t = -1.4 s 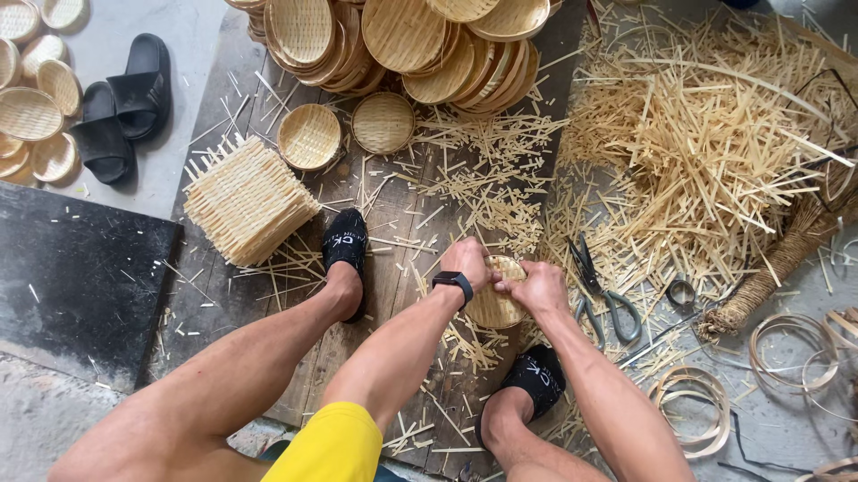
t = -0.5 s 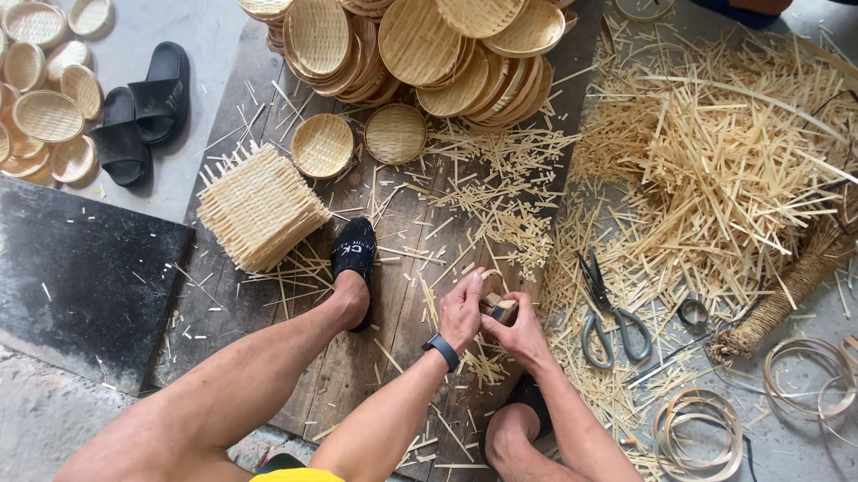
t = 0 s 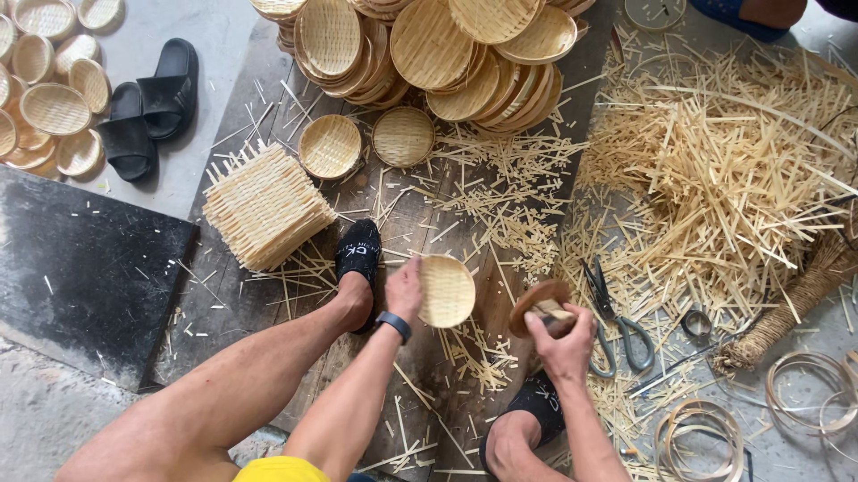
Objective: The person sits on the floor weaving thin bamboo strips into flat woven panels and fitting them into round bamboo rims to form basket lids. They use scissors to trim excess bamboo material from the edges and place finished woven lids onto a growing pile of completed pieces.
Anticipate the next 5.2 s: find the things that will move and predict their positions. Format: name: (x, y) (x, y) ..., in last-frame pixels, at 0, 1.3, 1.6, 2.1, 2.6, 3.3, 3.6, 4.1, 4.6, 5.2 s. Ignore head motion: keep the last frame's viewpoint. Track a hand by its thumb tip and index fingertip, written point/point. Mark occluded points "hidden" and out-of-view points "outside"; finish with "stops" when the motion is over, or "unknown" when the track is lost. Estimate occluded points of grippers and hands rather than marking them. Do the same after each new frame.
round woven bamboo lid: (444, 291) (528, 335) (523, 85) (440, 59) stops
round wooden mold with block handle: (543, 309) hidden (515, 312) (515, 312) (501, 303) (498, 289) stops
woven bamboo panel: (265, 201) (265, 201) (265, 201) (265, 201) (265, 201) (265, 201) (292, 202) (297, 210) stops
left hand: (417, 255)/(424, 269) (497, 328)/(500, 327) (480, 87)/(478, 97) (465, 117)/(464, 102) (434, 255)/(430, 240) (354, 222)/(358, 188) (315, 226)/(312, 218) (300, 228)/(302, 231) (331, 238)/(319, 232) (282, 228)/(275, 233)
right hand: (525, 319)/(556, 307) (574, 323)/(566, 308) (582, 337)/(570, 327) (532, 312)/(546, 300) (498, 292)/(514, 273) (514, 304)/(512, 303) (514, 333)/(510, 330) (522, 344)/(518, 340) (527, 343)/(522, 341) (519, 335)/(515, 333)

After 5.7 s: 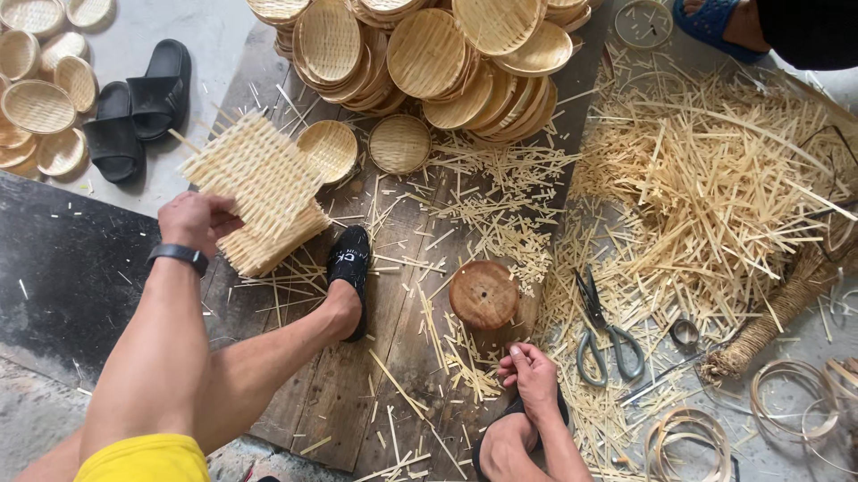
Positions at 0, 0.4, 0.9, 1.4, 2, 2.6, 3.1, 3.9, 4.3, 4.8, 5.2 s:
woven bamboo panel: (255, 174) (365, 205) (483, 303) (484, 292) (467, 304) (465, 294) stops
thin bamboo rim: hidden hidden (701, 454) (701, 454) (701, 454) outside (653, 380) (455, 333) (414, 229) (439, 325) (457, 299)
left hand: (226, 200)/(219, 197) (319, 211)/(318, 202) (453, 290)/(447, 286) (454, 278)/(447, 273) (436, 292)/(423, 284) (411, 287)/(387, 259) (575, 368)/(588, 349) (429, 208)/(418, 267) (357, 188)/(379, 209) (419, 241)/(400, 269) (422, 275)/(415, 266)
right hand: (514, 349)/(508, 348) (531, 343)/(519, 342) (513, 305)/(519, 302) (516, 297)/(525, 292) (507, 309)/(524, 304) outside (592, 465)/(604, 445) (435, 262)/(436, 255) (486, 219)/(461, 227) (495, 268)/(476, 292) (499, 293)/(506, 289)

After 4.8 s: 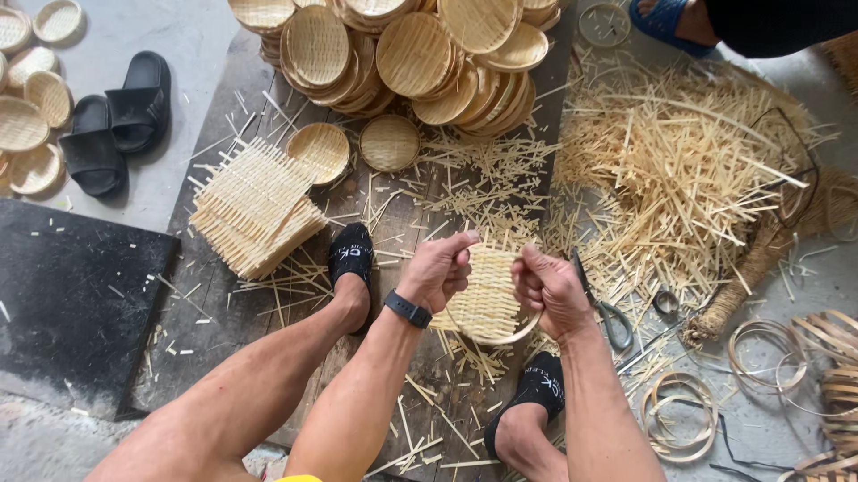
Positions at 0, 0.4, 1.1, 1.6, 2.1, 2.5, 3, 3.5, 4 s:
woven bamboo panel: (485, 292) (485, 292) (485, 292) (485, 292) (485, 292) (485, 292) (504, 253) (495, 263) (491, 261)
thin bamboo rim: (493, 297) (486, 284) (491, 285) (491, 292) (487, 272) (488, 262) (490, 255) (492, 247) (491, 237)
left hand: (471, 232)/(458, 254) (454, 266)/(446, 259) (458, 272)/(455, 266) (460, 281)/(454, 274) (456, 258)/(453, 253) (458, 242)/(451, 242) (491, 238)/(489, 223) (497, 207)/(492, 210) (504, 194)/(490, 204)
right hand: (532, 249)/(518, 270) (521, 276)/(525, 273) (525, 287)/(528, 282) (525, 293)/(529, 289) (519, 270)/(525, 266) (520, 265)/(524, 261) (490, 278)/(484, 300) (471, 278)/(465, 288) (515, 219)/(518, 235)

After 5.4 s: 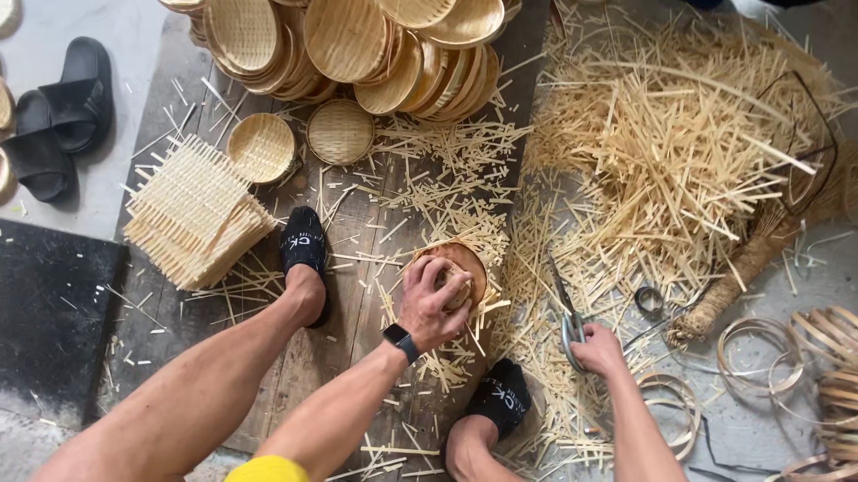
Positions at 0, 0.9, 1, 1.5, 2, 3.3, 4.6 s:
large grey-handled scissors: (568, 319) (510, 309) (521, 309) (527, 305) (522, 303) (508, 290) (511, 292)
left hand: (463, 307)/(463, 278) (460, 307)/(450, 275) (456, 310)/(450, 278) (467, 314)/(463, 279) (458, 303)/(451, 264) (461, 304)/(457, 277) (461, 315)/(467, 276)
right hand: (569, 348)/(581, 337) (511, 329)/(532, 322) (528, 329)/(542, 324) (532, 318)/(550, 314) (526, 320)/(552, 311) (519, 315)/(544, 307) (518, 310)/(543, 301)

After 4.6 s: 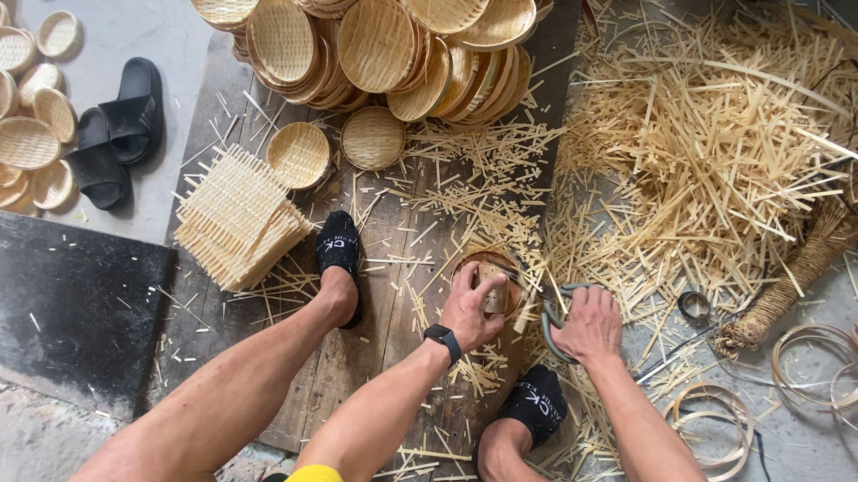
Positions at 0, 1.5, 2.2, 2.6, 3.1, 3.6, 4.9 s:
round wooden mold with block handle: (489, 287) (491, 282) (489, 287) (497, 308) (501, 299) (485, 308) (535, 327)
large grey-handled scissors: (547, 297) (554, 296) (600, 290) (599, 304) stops
left hand: (497, 320)/(502, 279) (503, 314)/(513, 283) (493, 265)/(487, 247) (502, 271)/(500, 265) (475, 275)/(478, 272) (465, 317)/(468, 314) (396, 142)/(421, 165)
right hand: (555, 315)/(582, 306) (568, 321)/(591, 309) (585, 313)/(620, 316) (529, 305)/(532, 297) (530, 315)/(528, 314) (515, 319)/(515, 324) (545, 337)/(529, 324)

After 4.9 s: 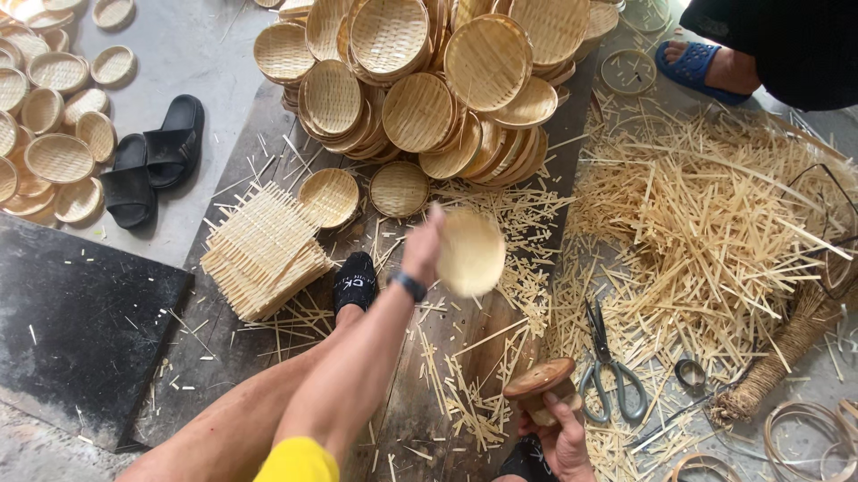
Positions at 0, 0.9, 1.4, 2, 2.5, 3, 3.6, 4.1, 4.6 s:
round wooden mold with block handle: (543, 388) (484, 340) (484, 345) (484, 345) hidden hidden hidden hidden hidden
woven bamboo panel: (469, 250) (403, 123) stops
woven bamboo panel: (263, 236) (263, 236) (261, 232) (263, 188) (301, 201) stops
woven bamboo panel: hidden hidden (272, 260) (286, 239) (484, 345) (480, 356) (464, 359) (473, 361) (473, 361)
left hand: (432, 207)/(449, 227) (418, 305)/(411, 277) (292, 279)/(274, 254) (311, 231)/(324, 224) (468, 374)/(467, 354) (449, 345)/(442, 336) (439, 357)/(431, 338) (443, 340)/(427, 314) (571, 449)/(590, 442)
right hand: (555, 400)/(538, 386) (500, 363)/(497, 366) (515, 383)/(508, 385) (537, 383)/(524, 381) (515, 357)/(524, 350) (510, 374)/(519, 367) (550, 400)/(563, 396) outside outside

